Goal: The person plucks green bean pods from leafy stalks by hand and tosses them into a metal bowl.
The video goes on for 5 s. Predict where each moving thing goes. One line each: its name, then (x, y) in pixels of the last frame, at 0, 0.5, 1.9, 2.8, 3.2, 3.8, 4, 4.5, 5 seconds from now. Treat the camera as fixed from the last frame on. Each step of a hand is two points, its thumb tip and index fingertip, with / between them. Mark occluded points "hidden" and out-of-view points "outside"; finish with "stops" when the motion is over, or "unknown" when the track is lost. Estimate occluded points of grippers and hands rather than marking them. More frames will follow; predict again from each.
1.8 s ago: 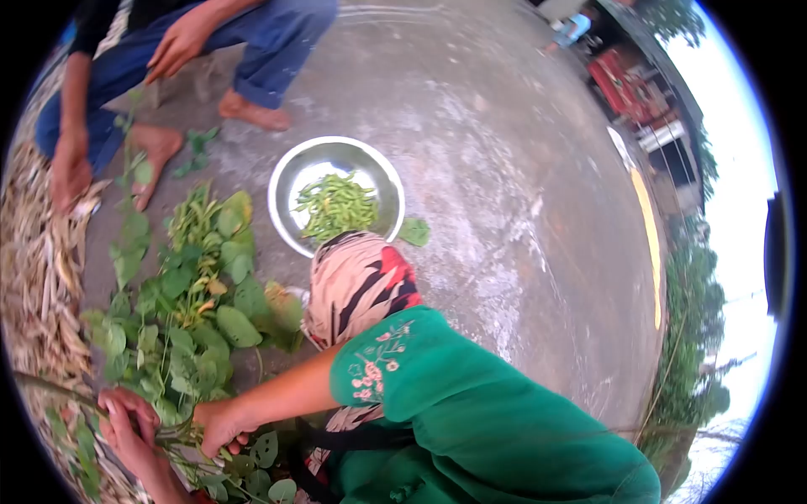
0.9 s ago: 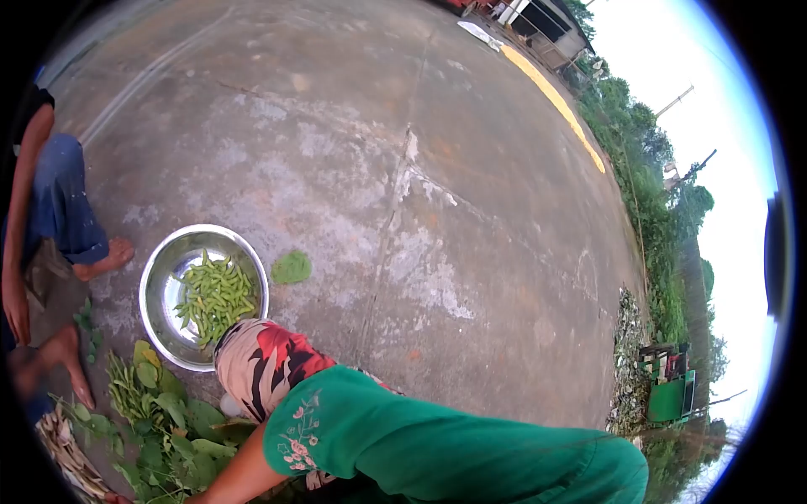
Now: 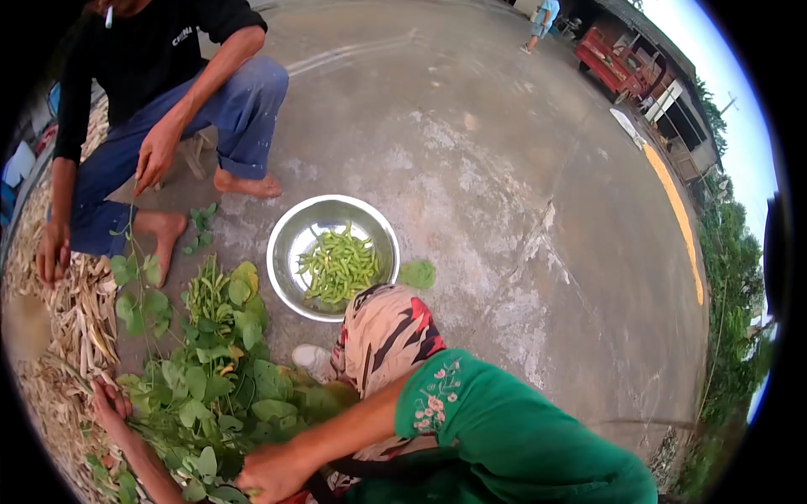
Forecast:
leafy bean stalk: (177, 451) (189, 467) (175, 496) (162, 497) (162, 502) (172, 496) (167, 497) (167, 484) (157, 493)
handful of green bean pods: (252, 490) (266, 251) hidden hidden hidden hidden hidden hidden hidden
handful of green bean pods: hidden hidden hidden hidden hidden hidden hidden (174, 503) (157, 463)
left hand: (92, 378)/(105, 376) (120, 422)/(131, 419) (106, 456)/(119, 451) (95, 471)/(101, 461) (101, 485)/(105, 475) (101, 466)/(110, 461) (95, 467)/(104, 461) (87, 463)/(95, 458) unknown
right hand: (255, 497)/(257, 485) (230, 227)/(231, 221) (188, 478)/(176, 473) (179, 488)/(180, 485) (175, 490)/(183, 491) (190, 492)/(200, 484) (186, 491)/(192, 481) outside (139, 445)/(144, 457)

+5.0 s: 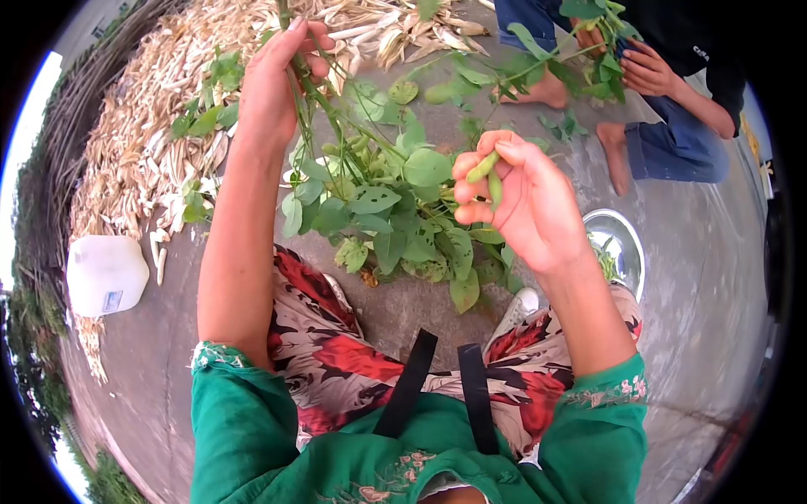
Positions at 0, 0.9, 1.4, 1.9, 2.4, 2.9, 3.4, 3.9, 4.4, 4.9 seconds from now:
leafy bean stalk: (353, 157) (378, 182) (359, 215) (349, 183) (367, 201) (366, 213) (342, 207) (357, 200) (358, 220) (374, 221)
left hand: (292, 25)/(318, 30) (388, 53)/(404, 69) (385, 57)/(387, 76) (289, 40)/(303, 57) (351, 45)/(371, 69) (326, 50)/(350, 70) (297, 54)/(311, 65) (310, 40)/(331, 59) (305, 48)/(328, 62) (339, 54)/(362, 77)
right hand: (509, 144)/(489, 150) (395, 196)/(403, 180) (378, 237)/(388, 228) (401, 247)/(399, 237) (396, 214)/(386, 191) (396, 236)/(394, 231) (392, 298)/(393, 289) (419, 212)/(410, 210) (382, 244)/(378, 231) (397, 259)/(395, 244)

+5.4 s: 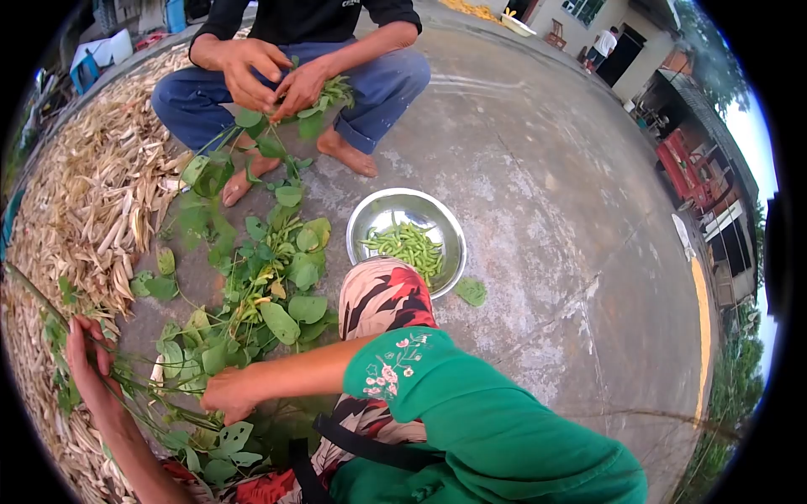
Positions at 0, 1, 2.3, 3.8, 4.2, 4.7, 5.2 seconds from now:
leafy bean stalk: (177, 406) (195, 391) (181, 378) (152, 393) (133, 408) (134, 389) (165, 340)
handful of green bean pods: hidden hidden hidden (193, 390) (166, 349) (157, 353) (190, 323)
left hand: (70, 323)/(85, 324) (113, 305)/(129, 306) (105, 239)/(120, 243) (32, 347)/(43, 346) unknown
right hand: (235, 422)/(217, 410) (237, 420)/(228, 407) (205, 394)/(192, 393) (192, 403)/(189, 403) (158, 363)/(158, 360) (147, 367)/(149, 363) (157, 299)/(161, 302)

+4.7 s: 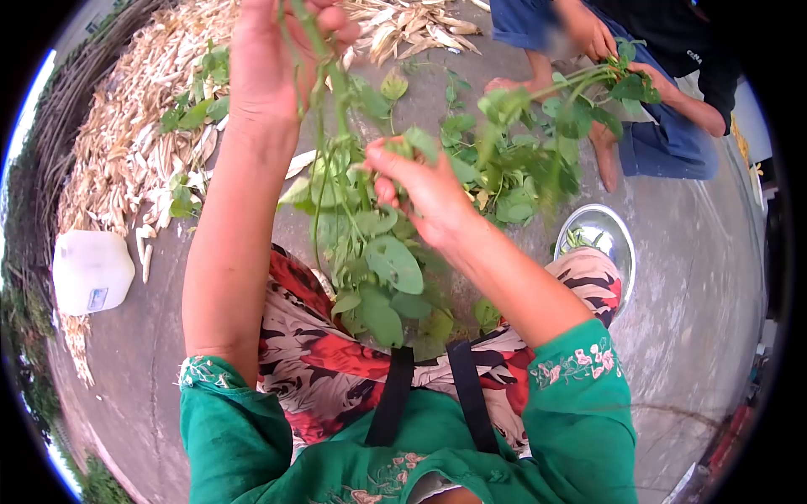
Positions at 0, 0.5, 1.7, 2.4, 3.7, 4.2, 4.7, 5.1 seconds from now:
leafy bean stalk: (351, 164) (414, 151) (385, 125) (365, 114) (422, 166) (373, 137) (372, 141) (336, 149)
handful of green bean pods: (397, 154) (457, 163) (443, 142) (427, 160) hidden (643, 244) hidden hidden
left hand: outside (443, 105)/(425, 91) (300, 27)/(311, 38) (310, 15)/(320, 22) (355, 46)/(365, 60) outside/(293, 14) outside (230, 26)/(249, 24)
right hand: (372, 156)/(370, 153) (447, 112)/(443, 118) (408, 161)/(422, 122) (398, 155)/(405, 136) (318, 434)/(328, 426) (629, 240)/(638, 237) (539, 202)/(529, 183) (415, 196)/(409, 187)

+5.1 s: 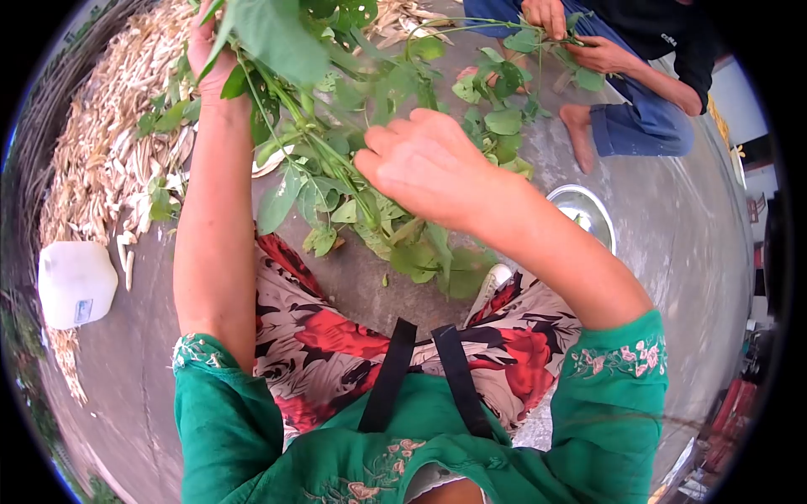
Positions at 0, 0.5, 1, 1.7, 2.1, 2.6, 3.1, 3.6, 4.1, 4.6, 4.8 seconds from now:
leafy bean stalk: (315, 132) (333, 122) (350, 107) (345, 110) (315, 109) (330, 100) (339, 107) (314, 132) (335, 112) (362, 118) (354, 127)
handful of green bean pods: hidden hidden hidden (402, 200) (421, 261) (422, 163) (419, 160) (366, 243) (342, 227) (345, 189) (337, 204)
left hand: (211, 20)/(229, 18) (214, 47)/(238, 51) (209, 46)/(221, 50) (206, 54)/(219, 55) (175, 73)/(189, 72) (187, 73)/(203, 70) (203, 69)/(224, 64) (185, 68)/(196, 70) (195, 56)/(207, 61) (224, 35)/(238, 41) (224, 31)/(240, 34)
right hand: (393, 172)/(387, 163) (452, 270)/(434, 236) (394, 231)/(381, 218) (392, 159)/(387, 202) (395, 264)/(380, 253) (386, 160)/(404, 132) (393, 158)/(411, 122) (342, 243)/(364, 262) (333, 194)/(325, 197) (344, 149)/(337, 156) (334, 170)/(319, 181)

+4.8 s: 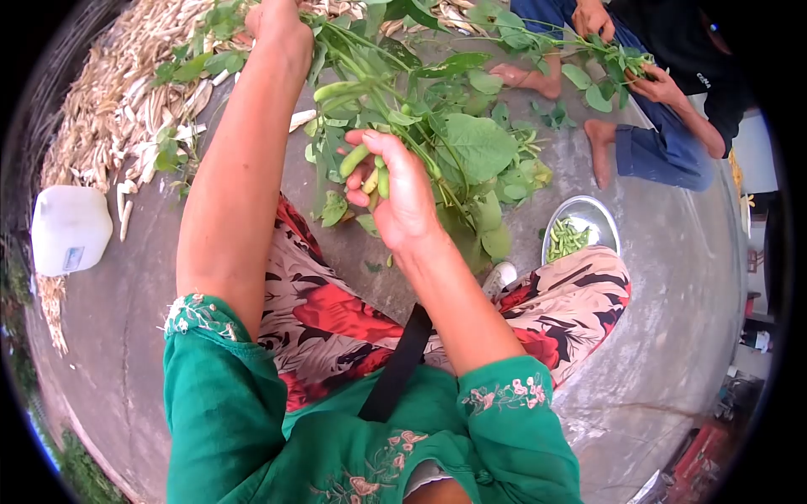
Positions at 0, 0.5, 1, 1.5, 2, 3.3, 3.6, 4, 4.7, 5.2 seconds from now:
leafy bean stalk: (391, 98) (391, 103) (368, 92) (377, 102) (376, 89) (383, 86) (374, 84) (428, 86) (421, 84) (386, 93)
handful of green bean pods: (371, 171) (375, 309) (632, 247) hidden hidden hidden hidden hidden hidden hidden
handful of green bean pods: hidden hidden hidden hidden (415, 182) (439, 179) (424, 165) (407, 149) (429, 151) (339, 315)
left hand: outside outside/(281, 0) outside outside outside outside outside outside outside outside
right hand: (374, 135)/(354, 144) (357, 285)/(348, 316) (632, 242)/(639, 239) (433, 172)/(425, 158) (416, 168)/(420, 153) (407, 172)/(417, 164) (435, 180)/(415, 175) (440, 116)/(415, 125) (446, 117)/(424, 134) (326, 314)/(332, 341)

